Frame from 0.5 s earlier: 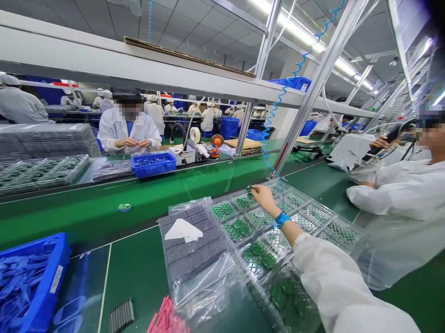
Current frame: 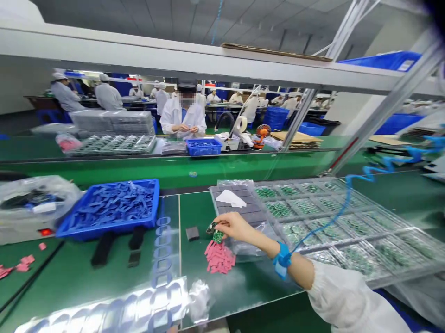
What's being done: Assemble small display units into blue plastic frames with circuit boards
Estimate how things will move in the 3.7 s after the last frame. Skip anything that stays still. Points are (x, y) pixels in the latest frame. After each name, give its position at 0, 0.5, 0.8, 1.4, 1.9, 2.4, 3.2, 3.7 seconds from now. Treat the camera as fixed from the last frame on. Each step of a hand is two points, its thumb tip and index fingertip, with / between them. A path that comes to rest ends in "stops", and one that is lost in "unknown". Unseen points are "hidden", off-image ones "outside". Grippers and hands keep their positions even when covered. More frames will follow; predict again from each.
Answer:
green circuit board: (211, 228) (196, 283) (179, 309) (170, 327) outside outside outside outside
green circuit board: (218, 237) (209, 242) stops
right hand: (212, 228)/(212, 227) (202, 283)/(203, 290) (185, 317)/(176, 318) outside/(168, 316) outside/(149, 332) outside outside outside

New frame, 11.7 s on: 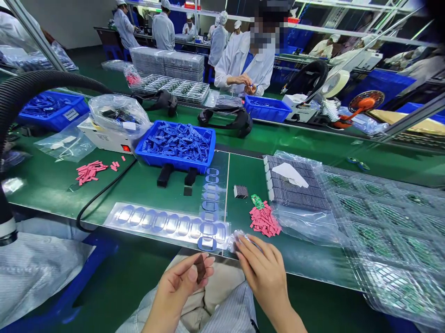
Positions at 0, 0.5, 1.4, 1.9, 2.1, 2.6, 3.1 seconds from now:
small dark LCD glass panel: (200, 268) (207, 278) (224, 299) (226, 299) (228, 302) (232, 299) (221, 259)
left hand: (196, 264)/(204, 254) (212, 297)/(221, 270) (223, 319)/(231, 285) (226, 320)/(235, 290) (231, 323)/(235, 289) (236, 319)/(238, 289) (227, 267)/(222, 250)
right hand: (243, 252)/(236, 243) (218, 284)/(206, 276) (236, 286)/(234, 295) (239, 287)/(235, 298) (242, 289)/(237, 297) (242, 284)/(240, 292) (253, 262)/(251, 268)

